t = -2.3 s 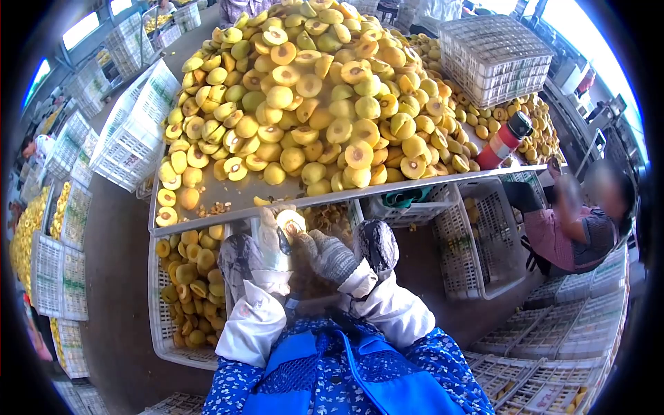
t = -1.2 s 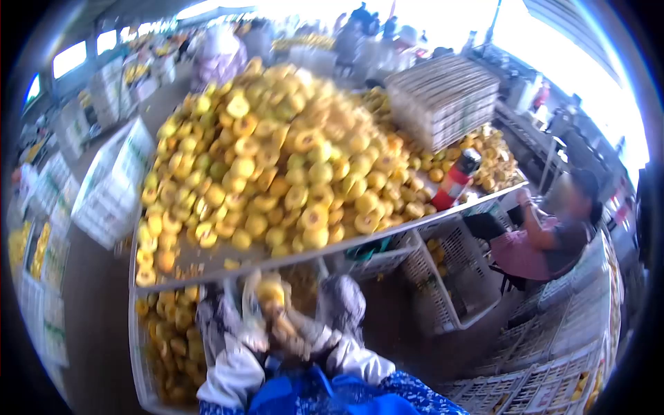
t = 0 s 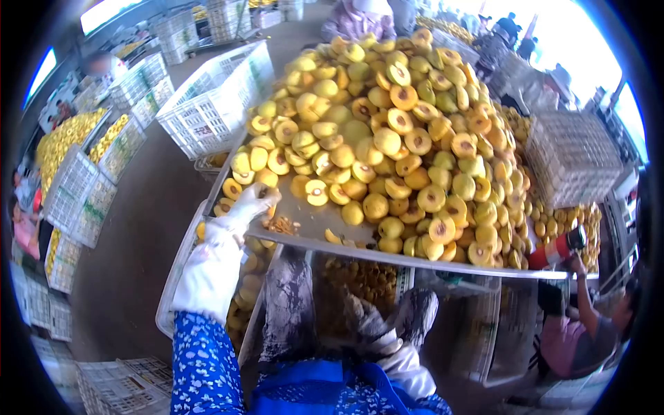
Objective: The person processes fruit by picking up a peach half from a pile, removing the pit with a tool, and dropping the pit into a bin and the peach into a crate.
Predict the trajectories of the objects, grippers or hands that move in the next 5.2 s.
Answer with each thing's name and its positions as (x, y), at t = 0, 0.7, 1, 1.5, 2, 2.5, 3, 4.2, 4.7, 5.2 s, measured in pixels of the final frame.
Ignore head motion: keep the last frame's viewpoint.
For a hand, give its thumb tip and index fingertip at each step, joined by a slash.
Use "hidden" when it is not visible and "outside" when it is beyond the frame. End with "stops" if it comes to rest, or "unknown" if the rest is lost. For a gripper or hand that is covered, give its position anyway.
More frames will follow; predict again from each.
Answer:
pitting knife with wooden handle: (349, 298) (364, 293) (367, 304) (362, 325) (344, 309) (344, 309) (361, 316) (359, 299) stops
yellow peach half: (269, 195) (368, 283) (366, 296) (361, 301) hidden hidden hidden hidden hidden hidden
yellow peach half: hidden hidden hidden hidden hidden hidden (361, 209) (364, 294) (368, 299) (375, 298)
left hand: (280, 193)/(275, 195) (359, 265)/(376, 270) (375, 268)/(382, 288) (378, 303)/(372, 305) (263, 224)/(250, 216) (350, 147)/(340, 141) (366, 209)/(360, 187) (368, 290)/(363, 280) (374, 294)/(368, 284) (370, 297)/(373, 288)
right hand: (351, 301)/(340, 300) (364, 304)/(362, 291) (370, 318)/(363, 301) (363, 322)/(353, 326) (343, 312)/(342, 313) (343, 307)/(338, 304) (360, 314)/(353, 311) (362, 311)/(356, 293) (363, 317)/(361, 298) (357, 314)/(351, 306)

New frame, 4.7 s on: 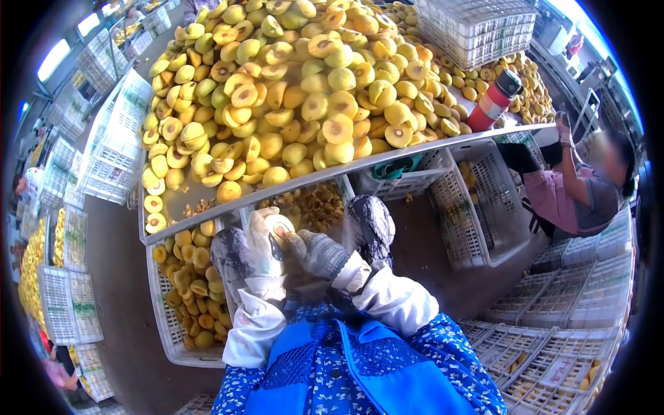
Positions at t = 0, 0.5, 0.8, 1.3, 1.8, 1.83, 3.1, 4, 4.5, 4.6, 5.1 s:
pitting knife with wooden handle: (289, 239) (287, 235) (284, 234) (290, 243) (291, 246) (291, 246) (289, 247) (304, 257) (303, 268) (303, 270) (279, 272)
yellow peach half: (279, 228) (280, 223) (275, 223) (284, 236) (285, 232) (285, 232) (284, 234) (299, 240) (300, 245) (301, 247) (260, 245)
left hand: (278, 219)/(275, 214) (274, 224)/(272, 214) (263, 220)/(267, 214) (285, 221)/(293, 223) (261, 219)/(279, 221) (262, 219)/(279, 220) (257, 225)/(280, 223) (290, 220)/(304, 229) (292, 225)/(303, 231) (295, 231)/(303, 232) (237, 229)/(258, 228)
right hand: (297, 249)/(284, 231) (286, 250)/(281, 244) (280, 232)/(277, 245) (292, 239)/(287, 259) (297, 240)/(293, 262) (297, 240)/(293, 262) (298, 238)/(289, 254) (304, 259)/(299, 268) (300, 274)/(292, 267) (302, 274)/(292, 268) (285, 272)/(291, 294)

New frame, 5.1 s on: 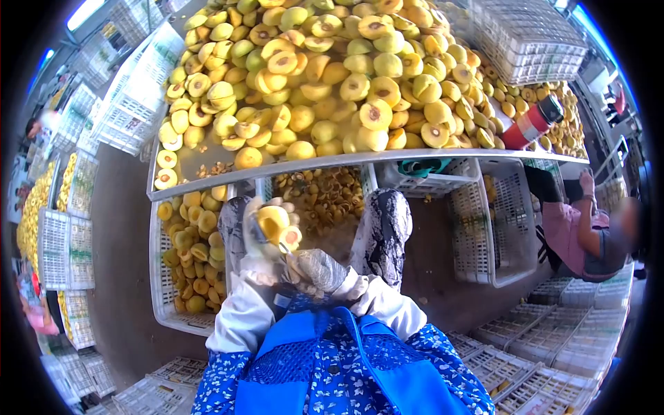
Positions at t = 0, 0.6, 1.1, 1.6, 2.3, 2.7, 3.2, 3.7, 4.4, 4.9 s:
pitting knife with wooden handle: (289, 254) (306, 223) (312, 193) (335, 214) (325, 215) (305, 231) (302, 236) (317, 242) (316, 231) (304, 238)
yellow peach half: hidden (247, 125) (297, 203) (310, 226) (294, 217) (291, 218) (294, 222) (290, 226) hidden hidden
yellow peach half: (166, 179) (166, 179) (166, 179) (166, 179) (166, 179) (166, 179) (166, 179) (166, 179) (166, 179) (188, 172)
left hand: (252, 200)/(275, 203) (250, 124)/(245, 117) (299, 211)/(305, 202) (240, 202)/(247, 202) (268, 199)/(300, 200) (270, 203)/(294, 201) (276, 206)/(290, 208) (294, 216)/(304, 226) (151, 193)/(141, 196) (189, 172)/(176, 156)
right hand: (296, 256)/(298, 279) (312, 221)/(304, 239) (307, 195)/(294, 198) (320, 223)/(312, 217) (319, 231)/(320, 217) (310, 245)/(306, 233) (307, 259)/(299, 234) (305, 259)/(300, 247) (311, 236)/(310, 238) (298, 234)/(293, 242)

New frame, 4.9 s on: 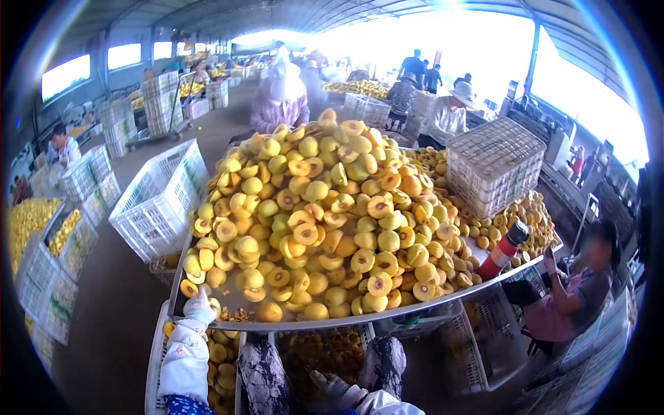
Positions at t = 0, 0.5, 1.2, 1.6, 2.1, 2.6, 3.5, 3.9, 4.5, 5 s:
pitting knife with wooden handle: (316, 378) (328, 355) (330, 360) (338, 373) (340, 386) (324, 381) (309, 359) (314, 355) (323, 368) (332, 381)
yellow peach half: (211, 307) (296, 332) (326, 348) (335, 357) (317, 358) hidden hidden hidden hidden hidden
yellow peach half: (189, 288) (189, 288) (189, 288) (189, 288) (189, 288) (189, 288) (249, 320) (307, 348) (317, 356) (313, 360)
left hand: (213, 308)/(201, 290) (294, 332)/(285, 318) (315, 336)/(321, 340) (332, 344)/(337, 348) (302, 344)/(324, 346) (194, 341)/(185, 335) (235, 306)/(250, 306) (300, 340)/(310, 334) (302, 346)/(315, 347) (299, 338)/(319, 348)
right hand: (312, 375)/(306, 380) (331, 366)/(325, 357) (330, 370)/(326, 366) (334, 380)/(331, 384) (343, 369)/(327, 371) (322, 374)/(321, 390) (310, 361)/(306, 360) (316, 368)/(313, 359) (320, 380)/(315, 369) (339, 367)/(322, 382)

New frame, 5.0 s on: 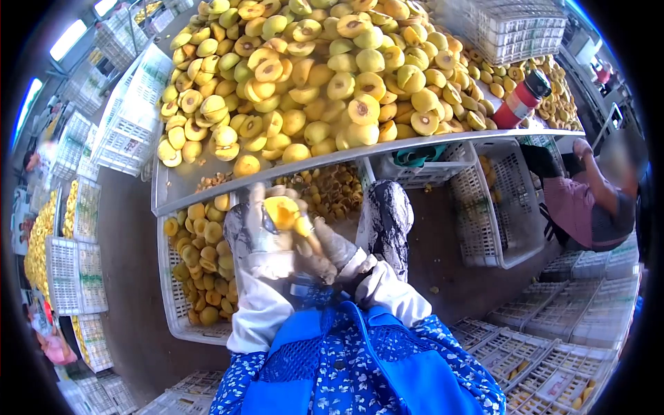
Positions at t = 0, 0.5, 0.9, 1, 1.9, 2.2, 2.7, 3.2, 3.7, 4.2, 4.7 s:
pitting knife with wooden handle: (311, 239) (320, 223) (313, 211) (302, 208) (297, 207) (305, 211) (307, 219) (310, 235) (304, 207) (295, 215) (303, 219)
yellow peach half: (247, 166) (251, 162) (245, 163) (259, 182) (290, 195) (297, 200) (306, 204) (299, 212) (278, 220) (193, 229) hidden
left hand: (255, 184)/(280, 193) (263, 165)/(238, 151) (222, 153)/(249, 147) (234, 167)/(263, 164) (268, 189)/(282, 184) (276, 189)/(292, 188) (291, 188)/(309, 193) (281, 192)/(306, 197) (259, 203)/(278, 205) (198, 223)/(190, 219) (240, 153)/(227, 132)
right hand: (318, 219)/(299, 241) (316, 210)/(311, 231) (310, 212)/(304, 216) (304, 212)/(301, 211) (297, 223)/(295, 212) (311, 216)/(300, 223) (317, 220)/(311, 239) (320, 226)/(299, 238) (293, 226)/(298, 205) (288, 227)/(292, 223) (297, 234)/(304, 233)

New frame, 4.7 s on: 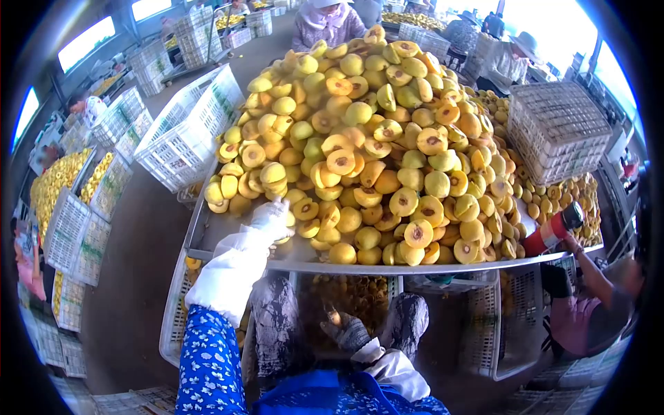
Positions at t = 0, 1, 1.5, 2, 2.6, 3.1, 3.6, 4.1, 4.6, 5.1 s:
pitting knife with wooden handle: (332, 313) (333, 310) (335, 317) (344, 325) (335, 338) (352, 334) (331, 312) (346, 300) (345, 323) (346, 312)
yellow peach half: (283, 217) (337, 303) (335, 303) (348, 316) (339, 326) (316, 292) (330, 306) (292, 312) hidden hidden
yellow peach half: hidden (278, 240) (278, 240) (278, 240) (278, 240) (278, 240) (278, 240) (278, 240) (286, 240) (302, 295)
left hand: (290, 232)/(282, 204) (318, 294)/(336, 287) (313, 294)/(332, 289) (345, 302)/(352, 303) (327, 304)/(348, 314) (291, 276)/(316, 273) (311, 296)/(329, 294) (288, 306)/(288, 292) (295, 245)/(288, 233) (284, 281)/(294, 276)
right hand: (323, 326)/(329, 324) (334, 314)/(335, 305) (332, 321)/(334, 311) (343, 327)/(336, 340) (331, 353)/(327, 340) (352, 349)/(361, 337) (322, 325)/(336, 305) (333, 314)/(334, 309) (343, 318)/(337, 326) (347, 322)/(340, 308)

